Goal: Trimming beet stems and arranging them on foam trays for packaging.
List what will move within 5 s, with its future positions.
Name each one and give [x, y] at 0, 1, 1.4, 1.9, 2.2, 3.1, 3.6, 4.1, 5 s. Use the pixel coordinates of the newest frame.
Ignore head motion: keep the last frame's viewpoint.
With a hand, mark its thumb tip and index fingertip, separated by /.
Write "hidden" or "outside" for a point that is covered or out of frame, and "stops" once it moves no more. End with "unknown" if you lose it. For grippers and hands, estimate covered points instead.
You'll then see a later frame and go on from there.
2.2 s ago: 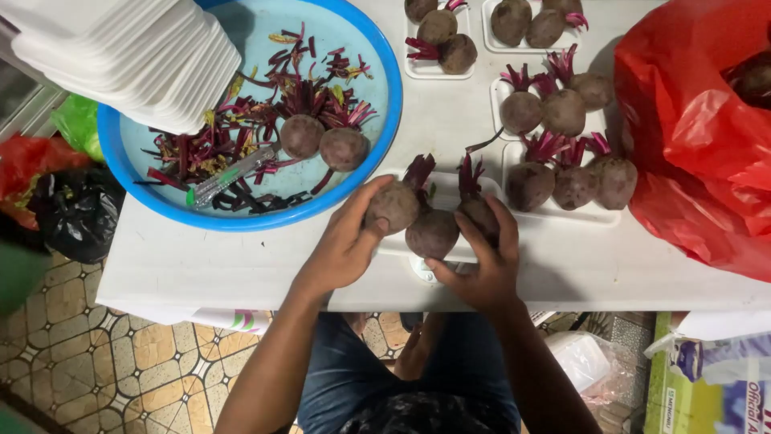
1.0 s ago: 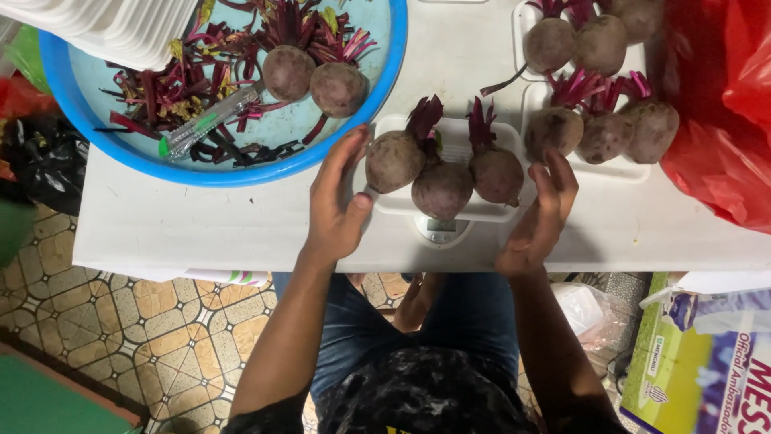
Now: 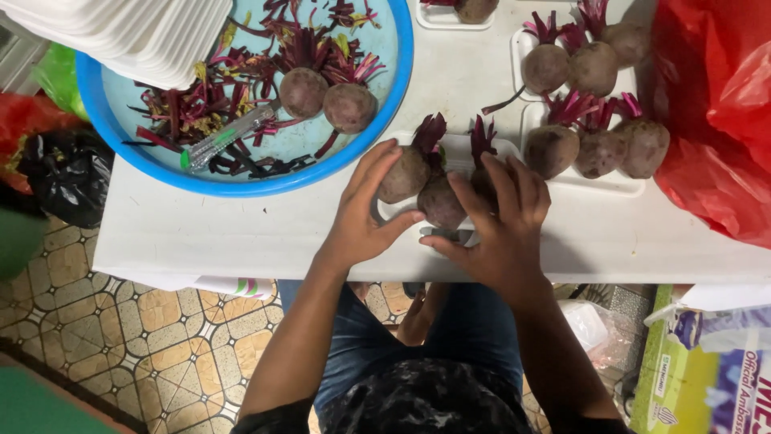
trimmed beet: [404, 174] [290, 137] stops
trimmed beet with yellow leaf: [441, 201] [449, 196] [261, 91] [197, 70] [197, 70] [214, 74] [285, 125] [390, 175] [390, 175]
small trimmed beet: [489, 184] [497, 184] [499, 187] [484, 179] [486, 176] [494, 170] stops
dark trimmed beet: [302, 92] [302, 92] [302, 92] [313, 89] [283, 57] [442, 182] stops
left hand: [426, 213]/[400, 150] [471, 219]/[445, 169] [290, 106]/[238, 66] [315, 113]/[315, 60] [317, 84]/[279, 30] [247, 76]/[221, 48] [318, 147]/[269, 99] [396, 182]/[381, 143] [359, 197]/[339, 161]
right hand: [419, 236]/[451, 173] [464, 229]/[498, 163] [486, 204]/[505, 163] [467, 193]/[491, 158] [472, 194]/[503, 157] [441, 205]/[471, 155] [437, 207]/[462, 160] [439, 209]/[467, 160] [538, 236]/[555, 180]

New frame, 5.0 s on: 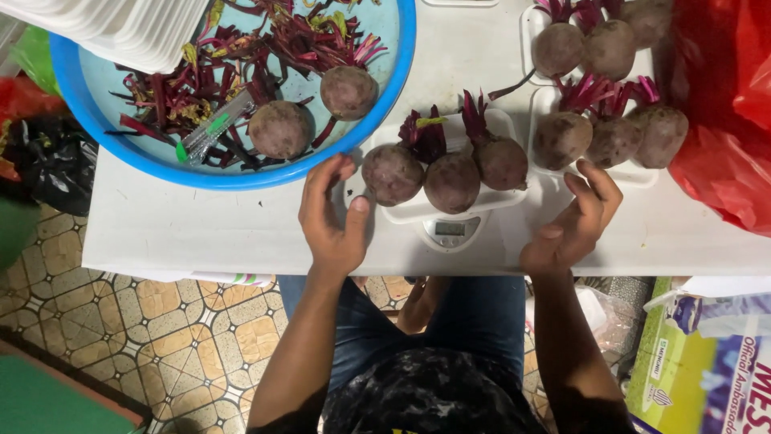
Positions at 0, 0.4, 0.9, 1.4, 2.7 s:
trimmed beet with yellow leaf: [393, 174] [393, 174] [393, 174] [339, 167] [225, 74]
small trimmed beet: [502, 163] [502, 163] [502, 163] [495, 164] [512, 178]
dark trimmed beet: [452, 182] [452, 182] [452, 182] [450, 186] [426, 174]
left hand: [361, 195]/[339, 156] [350, 191]/[341, 164] [349, 190]/[345, 169] [376, 184]/[309, 142] [439, 200]/[429, 146]
right hand: [550, 238]/[570, 177] [555, 232]/[562, 177] [549, 231]/[557, 177] [427, 208]/[466, 154] [493, 194]/[531, 153]

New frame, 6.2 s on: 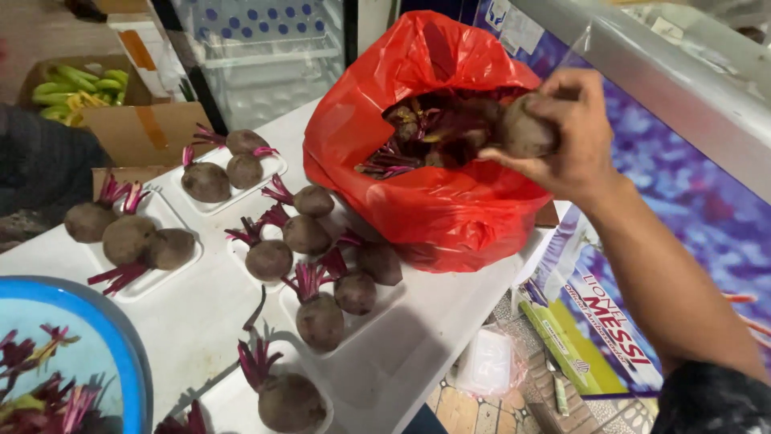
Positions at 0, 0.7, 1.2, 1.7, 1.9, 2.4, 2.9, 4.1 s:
large beet with long stems: [528, 125] outside outside outside outside outside outside outside
right hand: [484, 157]/[531, 103] outside outside/[115, 386] outside outside outside outside outside

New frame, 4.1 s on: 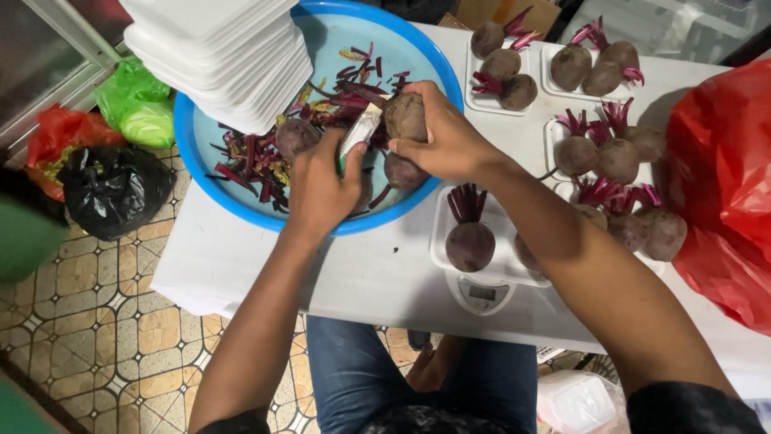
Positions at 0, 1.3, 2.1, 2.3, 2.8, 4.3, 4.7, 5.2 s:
large beet with long stems: [407, 117] [418, 125] [461, 118] [466, 114] [465, 123] [467, 125] [488, 153] [492, 168]
clear and green utility knife: [359, 133] [333, 131] [316, 119] [321, 146] [389, 136] [366, 128] [353, 179] [366, 197]
left hand: [358, 146]/[350, 141] [378, 133]/[358, 119] [336, 137]/[313, 96] [343, 151]/[328, 163] [405, 158]/[372, 123] [378, 148]/[356, 120] [369, 182]/[363, 162] [381, 197]/[379, 185]
right hand: [391, 142]/[405, 92] [403, 152]/[416, 93] [439, 142]/[453, 89] [468, 123]/[462, 81] [479, 129]/[476, 87] [465, 147]/[481, 87] [473, 191]/[516, 112] [464, 208]/[516, 128]

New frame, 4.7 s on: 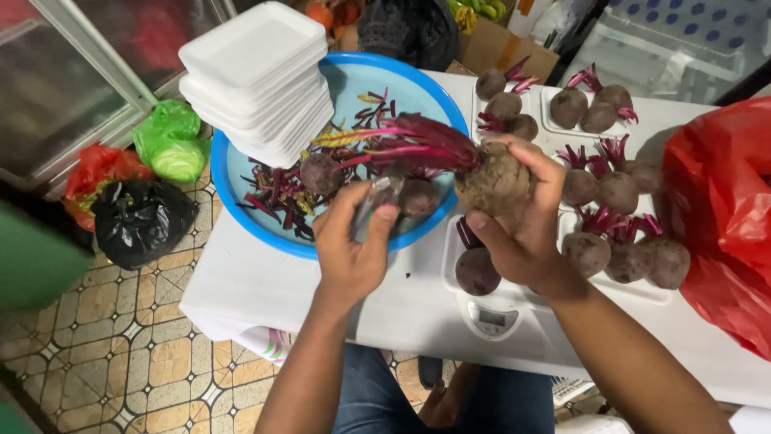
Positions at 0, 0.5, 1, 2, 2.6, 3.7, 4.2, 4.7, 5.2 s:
large beet with long stems: [492, 183] [495, 196] [504, 200] [451, 174] [418, 151] [461, 121] [472, 159] [464, 173] [460, 168]
clear and green utility knife: [376, 205] [386, 221] [376, 223] [389, 197] [373, 169] [353, 161] [397, 152] [389, 142] [398, 154]
left hand: [388, 209]/[383, 192] [398, 222]/[396, 212] [391, 228]/[389, 212] [397, 204]/[396, 189] [378, 170]/[382, 181] [358, 172]/[341, 166] [429, 154]/[412, 168] [428, 140]/[407, 177] [431, 144]/[416, 160]
right hand: [480, 216]/[514, 150] [472, 231]/[515, 163] [478, 241]/[521, 171] [442, 205]/[457, 138] [405, 167]/[416, 123] [451, 125]/[466, 108] [499, 140]/[467, 147] [479, 180]/[478, 148] [468, 179]/[478, 143]

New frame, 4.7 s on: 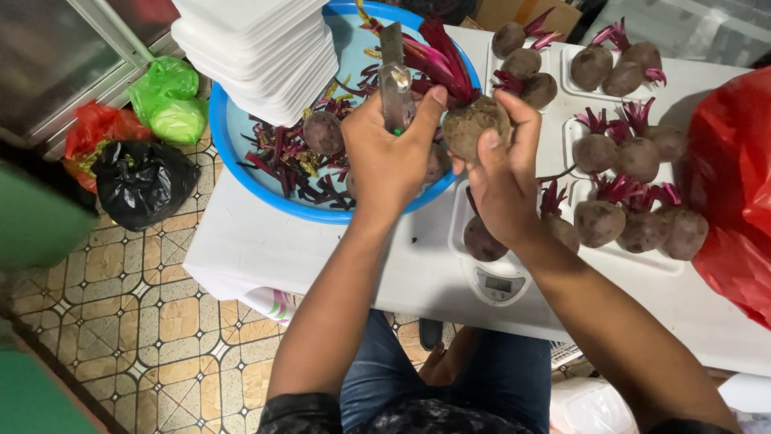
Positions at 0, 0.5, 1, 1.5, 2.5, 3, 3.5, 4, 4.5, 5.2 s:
large beet with long stems: [475, 128] [471, 122] [506, 93] [512, 115] [469, 183] [475, 166] [462, 163] [497, 198] [494, 211] [482, 194]
clear and green utility knife: [395, 90] [405, 104] [362, 112] [398, 108] [405, 102] [406, 125] [358, 110] [364, 90] [412, 107] [394, 83]
left hand: [438, 88]/[414, 131] [441, 93]/[424, 112] [389, 86]/[384, 101] [427, 114]/[405, 121] [438, 103]/[426, 129] [448, 123]/[437, 128] [399, 86]/[386, 93] [371, 108]/[353, 103] [460, 115]/[458, 118] [452, 73]/[442, 81]
right hand: [491, 135]/[492, 101] [479, 134]/[492, 95] [488, 109]/[530, 70] [546, 101]/[500, 105] [455, 155]/[448, 158] [478, 131]/[459, 135] [463, 120]/[452, 134] [500, 156]/[472, 163] [489, 179]/[467, 178] [491, 150]/[484, 165]

